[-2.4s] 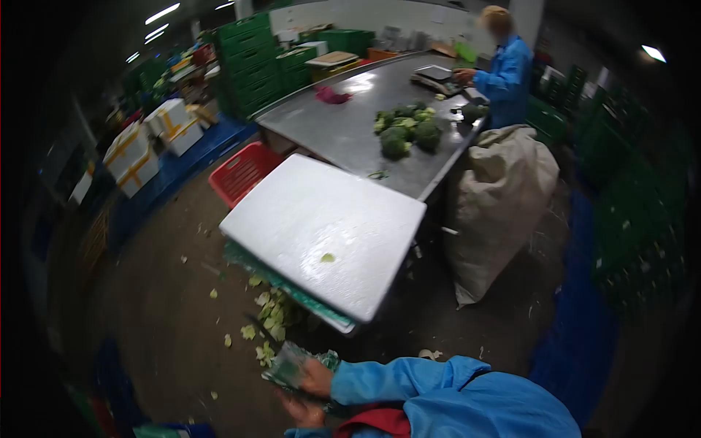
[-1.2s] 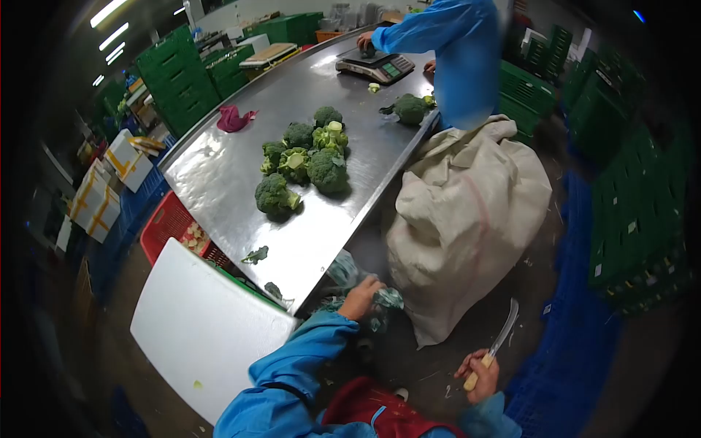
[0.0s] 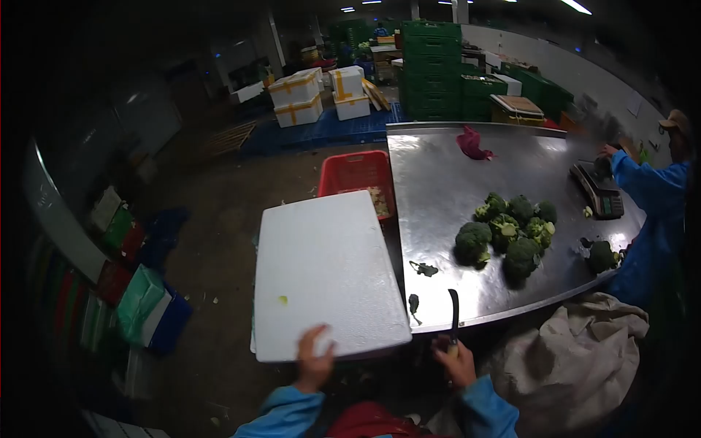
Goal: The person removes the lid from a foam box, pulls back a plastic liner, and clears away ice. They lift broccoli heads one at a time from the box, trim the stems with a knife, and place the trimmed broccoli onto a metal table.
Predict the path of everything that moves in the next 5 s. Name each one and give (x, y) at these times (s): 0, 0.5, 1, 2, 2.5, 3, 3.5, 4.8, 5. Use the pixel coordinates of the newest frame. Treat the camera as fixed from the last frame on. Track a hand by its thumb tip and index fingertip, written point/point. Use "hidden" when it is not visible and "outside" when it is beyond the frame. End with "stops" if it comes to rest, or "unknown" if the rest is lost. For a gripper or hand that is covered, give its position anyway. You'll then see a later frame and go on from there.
curved knife with pale handle: (455, 323) (337, 282) (334, 276) (347, 307) (424, 280) (357, 305) (383, 320) (409, 262) (421, 261)
white foam box lid: (326, 279) (289, 265) (276, 271) (223, 293) (281, 310) hidden hidden hidden hidden
green plastic liner: (322, 237) (322, 237) (322, 237) (309, 270) (330, 275) (301, 247) (305, 241) (335, 244) (337, 238)
white sheet with crushed ice: hidden hidden hidden (317, 284) (317, 284) (317, 284) (317, 284) (321, 257) (321, 255)
left hand: (333, 345)/(324, 330) (276, 338)/(265, 316) (285, 347)/(262, 315) (206, 302)/(204, 306) (287, 309)/(281, 304) (278, 260)/(280, 250) (300, 182)/(301, 160) (343, 292)/(351, 290) (331, 285)/(332, 284)
right hand: (437, 351)/(439, 341) (323, 311)/(333, 301) (320, 293)/(327, 284) (348, 316)/(347, 305) (411, 307)/(415, 301) (340, 319)/(349, 312) (360, 328)/(370, 321) (396, 277)/(402, 272) (402, 280)/(407, 274)

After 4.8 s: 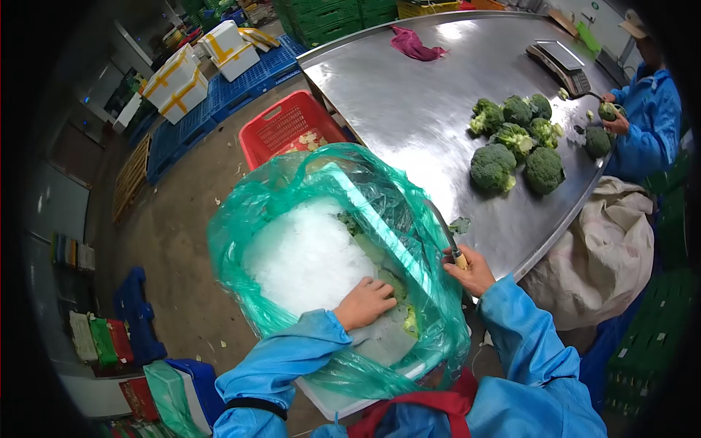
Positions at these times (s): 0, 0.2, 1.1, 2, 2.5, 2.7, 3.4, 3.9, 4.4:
curved knife with pale handle: (449, 238) (470, 236) (381, 310) (370, 311) (371, 302) (369, 276) (345, 250) (349, 190) (340, 189)
green plastic liner: (345, 268) (352, 269) (350, 284) (285, 322) (295, 300) stops
white sheet with crushed ice: (312, 266) (312, 264) (306, 275) (315, 300) (315, 293) (306, 287) (298, 293) (296, 250) (301, 239)
left hand: (383, 310)/(390, 302) (367, 314)/(368, 312) (342, 319)/(344, 315) (351, 413)/(349, 406) (310, 363)/(313, 358) (282, 337)/(280, 330) (297, 359)/(279, 343) (252, 261)/(246, 259) (260, 230)/(256, 237)
right hand: (445, 266)/(445, 254) (461, 272)/(461, 259) (368, 334)/(363, 317) (351, 323)/(352, 312) (355, 317)/(353, 307) (351, 288)/(348, 285) (330, 259)/(331, 262) (329, 200)/(335, 203) (327, 185)/(332, 196)

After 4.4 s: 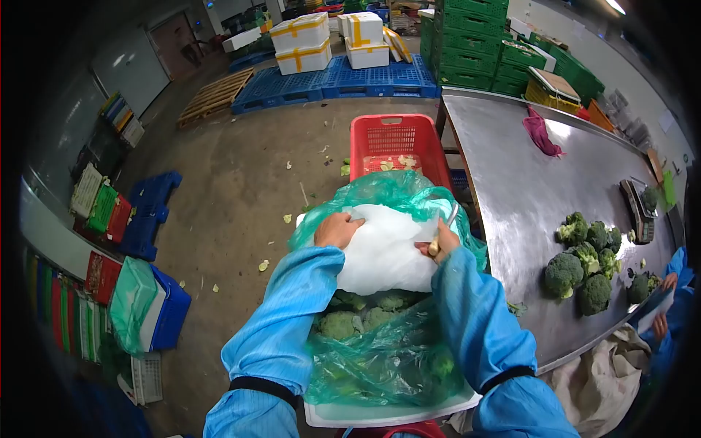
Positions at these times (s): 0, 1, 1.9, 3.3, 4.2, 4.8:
curved knife with pale handle: (446, 227) (430, 334) (512, 350) (414, 412) (484, 346) (621, 292)
green plastic liner: (389, 301) (386, 303) (398, 334) (393, 305) stops
broccoli head: hidden hidden (395, 398) (411, 429) (446, 382) (616, 285)
left hand: (363, 222)/(349, 225) (363, 377)/(355, 360) (387, 400)/(392, 369) (378, 424)/(363, 381) (417, 415)/(395, 353) (412, 370)/(401, 359)
right hand: (439, 217)/(433, 229) (429, 351)/(434, 334) (493, 381)/(497, 377) (447, 419)/(457, 412) (467, 372)/(453, 359) (614, 298)/(604, 295)

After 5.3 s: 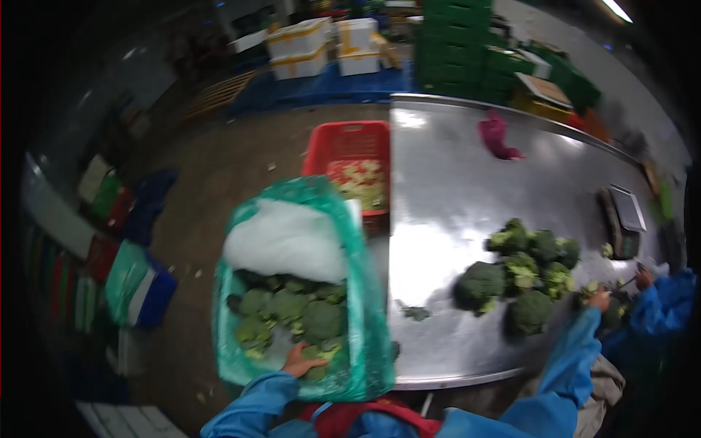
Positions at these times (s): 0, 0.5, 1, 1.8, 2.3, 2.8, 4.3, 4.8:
curved knife with pale handle: (619, 286) (320, 333) (250, 346) (406, 310) (588, 331) (490, 310) (333, 344) (312, 346)
broccoli head: (606, 306) (601, 270) stops
broccoli head: (319, 360) (246, 318) (236, 354) (377, 352) (574, 295) (591, 275) stops
broccoli head: (254, 335) (254, 335) (254, 335) (254, 335) (256, 332) (265, 344) (264, 382) (252, 371)
left hand: (325, 363)/(307, 345) (235, 327)/(235, 305) (230, 363)/(227, 331) (270, 350)/(263, 321) (258, 346)/(247, 319) (255, 349)/(241, 326) (222, 380)/(250, 356) (219, 387)/(224, 340)
right hand: (599, 283)/(599, 288) (324, 340)/(330, 330) (280, 360)/(282, 351) (377, 338)/(370, 329) (579, 322)/(575, 317) (482, 313)/(486, 309) (338, 356)/(337, 350) (323, 367)/(324, 360)

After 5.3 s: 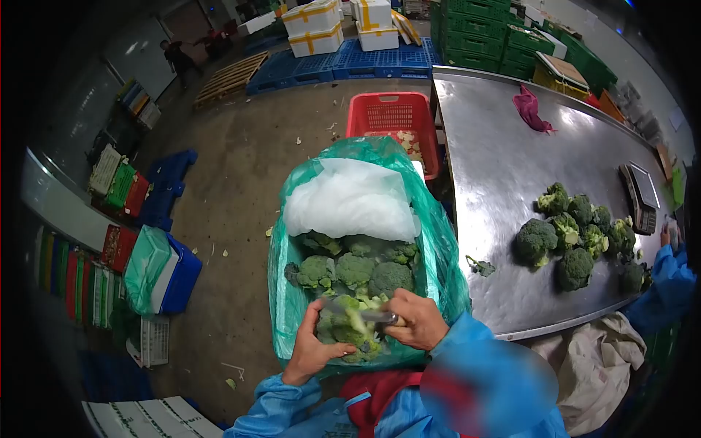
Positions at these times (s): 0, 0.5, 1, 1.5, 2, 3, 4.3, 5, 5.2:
curved knife with pale handle: (367, 315) (493, 242) (527, 251) (558, 259) (585, 267) (598, 304) (575, 325) (520, 286) (491, 297)
broccoli head: (352, 326) (367, 330) (510, 289) (602, 281) (534, 280) (548, 303) (602, 293) stops
broccoli head: (355, 269) (355, 269) (355, 269) (355, 269) (355, 269) (355, 269) (355, 269) (357, 276) (353, 295)
left hand: (359, 348)/(331, 300) (377, 354)/(357, 306) (422, 301)/(412, 266) (397, 280)/(384, 267) (563, 294)/(550, 244) (580, 283)/(576, 281) (553, 234)/(550, 223) (362, 290)/(359, 257) (353, 303)/(333, 278)
right hand: (381, 323)/(383, 311) (471, 265)/(466, 269) (502, 286)/(509, 265) (610, 272)/(611, 257) (575, 285)/(561, 269) (591, 310)/(592, 316) (557, 328)/(553, 333) (497, 311)/(495, 313) (471, 321)/(474, 320)

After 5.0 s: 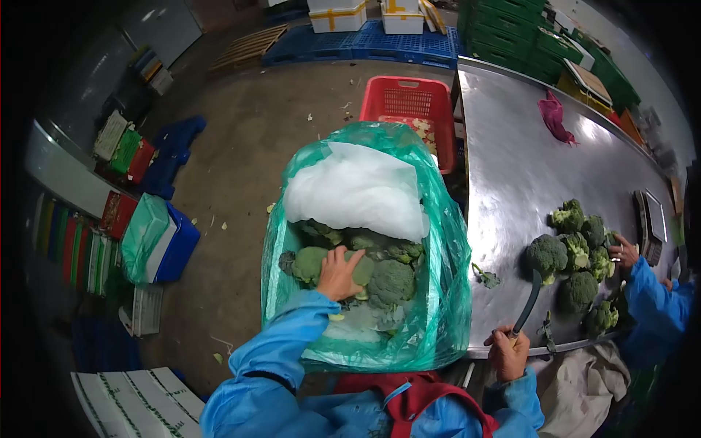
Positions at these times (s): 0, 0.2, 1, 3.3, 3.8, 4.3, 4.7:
curved knife with pale handle: (526, 309) (494, 316) (375, 314) hidden (548, 312) (463, 285) (426, 278)
broccoli head: (356, 272) (349, 294) (361, 308) (620, 242) stops
broccoli head: (309, 264) (309, 264) (309, 264) hidden (329, 277) (353, 277) (371, 305)
left hand: (359, 287)/(360, 252) (349, 302)/(330, 274) (348, 314)/(337, 294) unknown
right hand: (498, 332)/(495, 333) (470, 338)/(473, 337) (406, 333)/(415, 324) unknown

